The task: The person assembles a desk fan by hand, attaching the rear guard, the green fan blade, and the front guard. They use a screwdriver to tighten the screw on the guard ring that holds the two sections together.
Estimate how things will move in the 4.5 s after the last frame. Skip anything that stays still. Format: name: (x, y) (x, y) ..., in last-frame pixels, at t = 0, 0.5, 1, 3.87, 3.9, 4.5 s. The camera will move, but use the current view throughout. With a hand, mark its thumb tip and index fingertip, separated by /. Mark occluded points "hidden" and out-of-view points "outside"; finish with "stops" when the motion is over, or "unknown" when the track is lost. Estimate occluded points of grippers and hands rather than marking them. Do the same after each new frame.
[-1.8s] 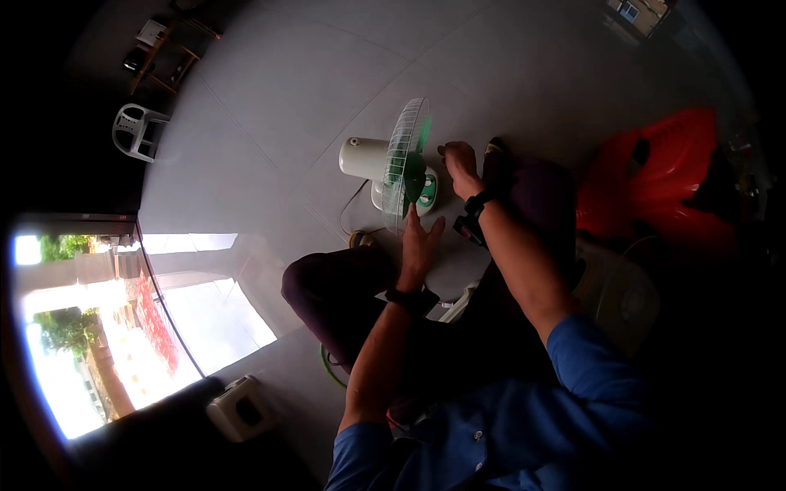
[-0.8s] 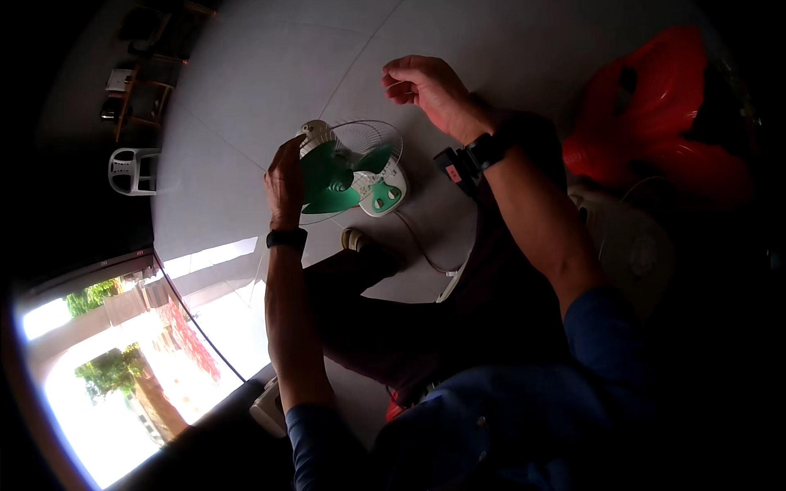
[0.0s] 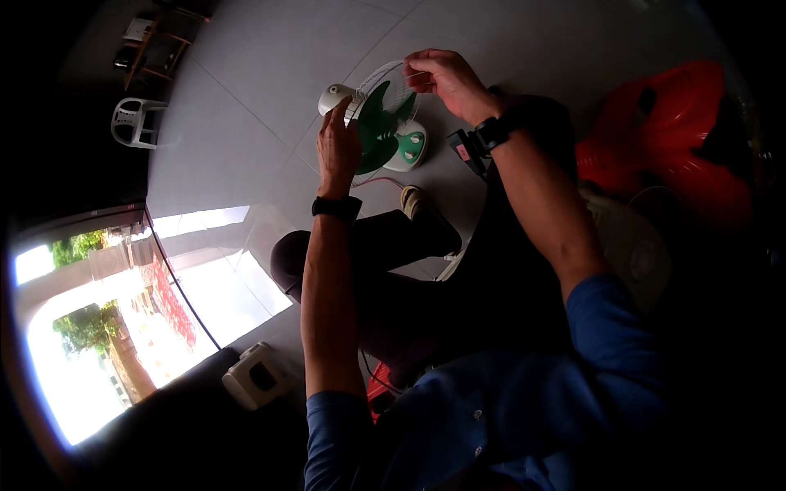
white desk fan with green blades: (375, 124) (372, 129) (377, 126) (299, 178) stops
white wire front fan guard: (640, 254) (640, 254) (640, 254) outside outside outside
green plastic guard ring: (339, 329) (339, 329) (339, 329) (339, 329) (339, 329) (389, 314)
left hand: (353, 120)/(350, 96) (346, 127)/(340, 104) (359, 98)/(350, 82) (289, 276)/(285, 273) (308, 282)/(306, 280) (417, 316)/(423, 315)
right hand: (411, 60)/(404, 63) (411, 58)/(407, 60) (413, 73)/(413, 76) outside outside outside

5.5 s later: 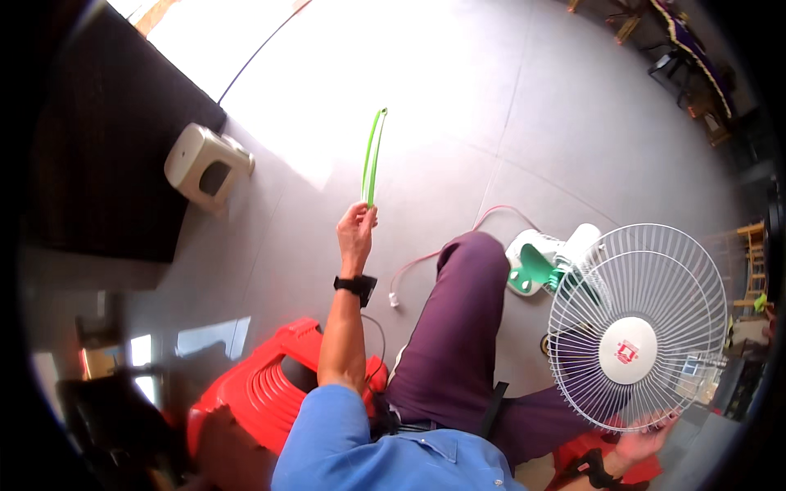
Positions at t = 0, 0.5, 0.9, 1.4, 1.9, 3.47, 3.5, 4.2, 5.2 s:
white wire front fan guard: (635, 334) (631, 328) (629, 332) (626, 304) (612, 292) (522, 248) (517, 245) (530, 251) (568, 220)
green plastic guard ring: (375, 157) (554, 132) (622, 195) (734, 328) (707, 375) (609, 344) (596, 333) (627, 315) (664, 239)
left hand: (372, 209)/(371, 208) (441, 190)/(438, 185) (471, 181)/(473, 175) (583, 149)/(597, 143) (602, 158)/(614, 160) (513, 111)/(513, 119) (508, 112)/(508, 121) (524, 175)/(542, 160) (430, 85)/(435, 109)
right hand: (672, 415)/(676, 401) (643, 421)/(644, 415) (624, 427)/(629, 419) (663, 389)/(656, 384) (657, 354)/(652, 351) (628, 244)/(612, 241) (621, 242)/(605, 241) (611, 245)/(606, 248) (689, 290)/(680, 271)

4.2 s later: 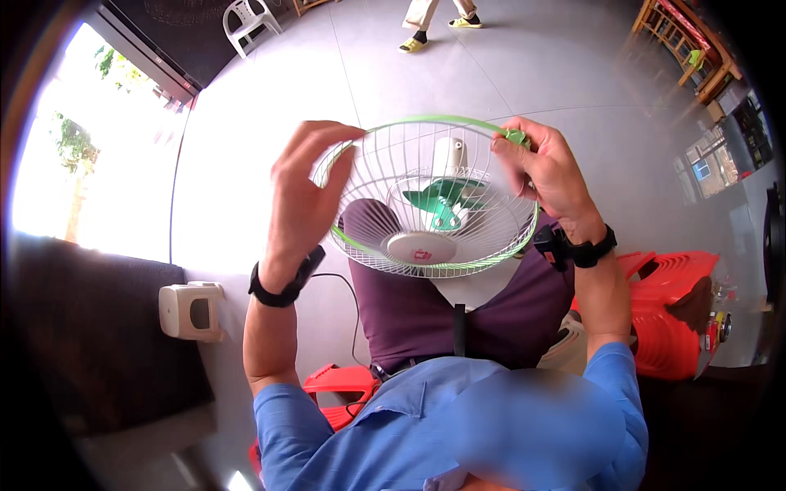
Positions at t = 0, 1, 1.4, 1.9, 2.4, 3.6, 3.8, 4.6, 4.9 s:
white wire front fan guard: (425, 206) (422, 156) (426, 180) (386, 171) (414, 185) (362, 209) (377, 226) (381, 227) (384, 229)
green plastic guard ring: (430, 193) (481, 92) (451, 143) (446, 127) (435, 113) (363, 199) (371, 234) (379, 230) (383, 237)
left hand: (354, 155)/(358, 131) (259, 149)/(274, 162) (303, 194)/(312, 195) (299, 208)/(313, 206) (279, 201)/(293, 175) (277, 222)/(271, 207) (293, 267)/(290, 254) (319, 279)/(300, 257) (317, 281)/(300, 259)
right hand: (494, 139)/(495, 146) (610, 107)/(584, 100) (558, 141)/(543, 132) (518, 127)/(497, 100) (531, 139)/(515, 108) (433, 224)/(428, 204) (406, 293)/(394, 289) (404, 321)/(393, 315) (459, 302)/(455, 293)

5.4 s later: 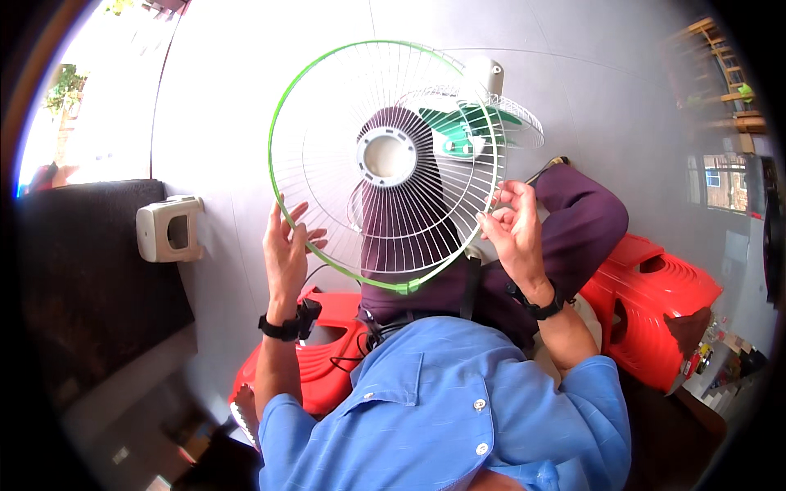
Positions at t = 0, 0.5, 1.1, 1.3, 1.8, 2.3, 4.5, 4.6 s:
white wire front fan guard: (388, 157) (388, 155) (397, 169) (394, 169) (398, 174) (398, 176) (395, 162) (396, 161)
green plastic guard ring: (383, 164) (390, 155) (394, 174) (391, 173) (396, 177) (398, 176) (396, 162) (397, 161)
left hand: (301, 227)/(281, 196) (301, 223)/(282, 193) (299, 225)/(285, 191) (298, 228)/(285, 192) (301, 230)/(284, 191) (302, 228)/(289, 190) (310, 234)/(302, 216) (310, 234)/(304, 215)
right hand: (478, 216)/(502, 184) (496, 200)/(494, 181) (506, 144)/(511, 126) (494, 144)/(504, 113) (476, 98)/(480, 83) (460, 74)/(467, 80) (513, 181)/(505, 168) (513, 180)/(504, 166)

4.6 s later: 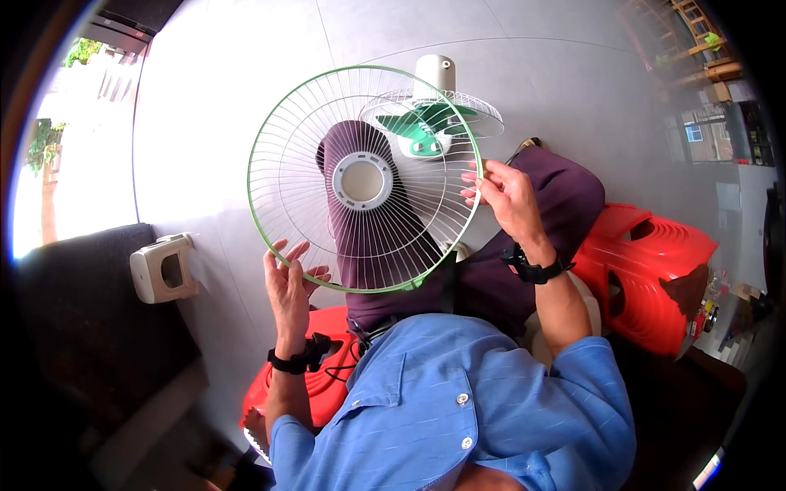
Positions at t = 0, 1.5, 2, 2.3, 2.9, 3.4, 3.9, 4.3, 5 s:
white wire front fan guard: (364, 179) (350, 158) (352, 153) (364, 156) (459, 238) (478, 224) (465, 191) (460, 190) (457, 182)
green plastic guard ring: (365, 179) (351, 157) (353, 154) (367, 159) (457, 242) (477, 207) (463, 179) (459, 182) (455, 174)
left hand: (293, 259)/(286, 242) (317, 260)/(312, 241) (325, 253)/(320, 233) (330, 258)/(326, 234) (364, 274)/(380, 264) (395, 208)/(393, 202) (382, 146)/(379, 160) (384, 124)/(384, 140) (404, 116)/(401, 132)
right hand: (479, 179)/(469, 167) (463, 189)/(454, 172) (462, 190)/(458, 171) (448, 256)/(443, 240) (497, 338)/(513, 329) (560, 215)/(564, 215) (568, 147)/(541, 149) (534, 142)/(524, 138) (534, 140)/(521, 138)

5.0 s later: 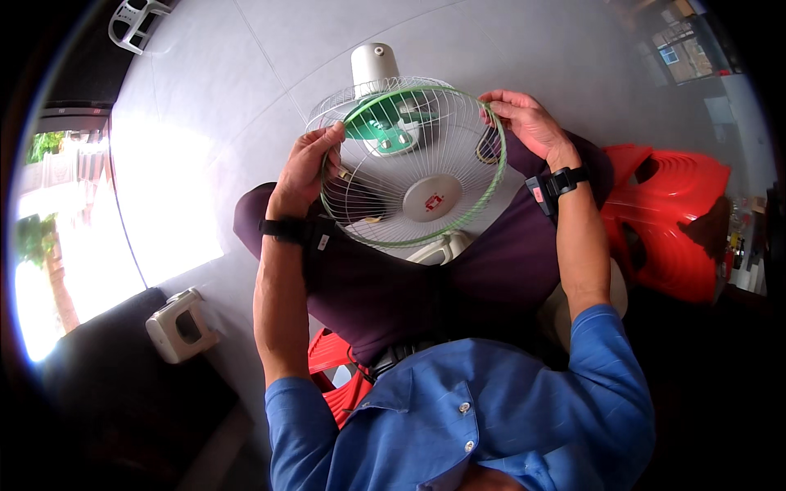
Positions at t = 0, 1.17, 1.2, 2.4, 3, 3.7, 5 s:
white wire front fan guard: (418, 174) (403, 212) (403, 217) (416, 205) (416, 204) (425, 201) (410, 191)
green plastic guard ring: (413, 166) (403, 208) (403, 214) (414, 203) (415, 204) (424, 202) (409, 190)
left hand: (337, 122)/(341, 139) (446, 237)/(430, 233) (447, 243)/(431, 239) (349, 205)/(347, 207) (346, 198)/(349, 196) (348, 188)/(353, 187) (337, 190)/(341, 190)
right hand: (493, 101)/(479, 103) (460, 236)/(456, 220) (461, 241)/(457, 225) (443, 242)/(444, 235) (447, 264)/(443, 253) (463, 137)/(469, 140) (478, 161)/(480, 165)

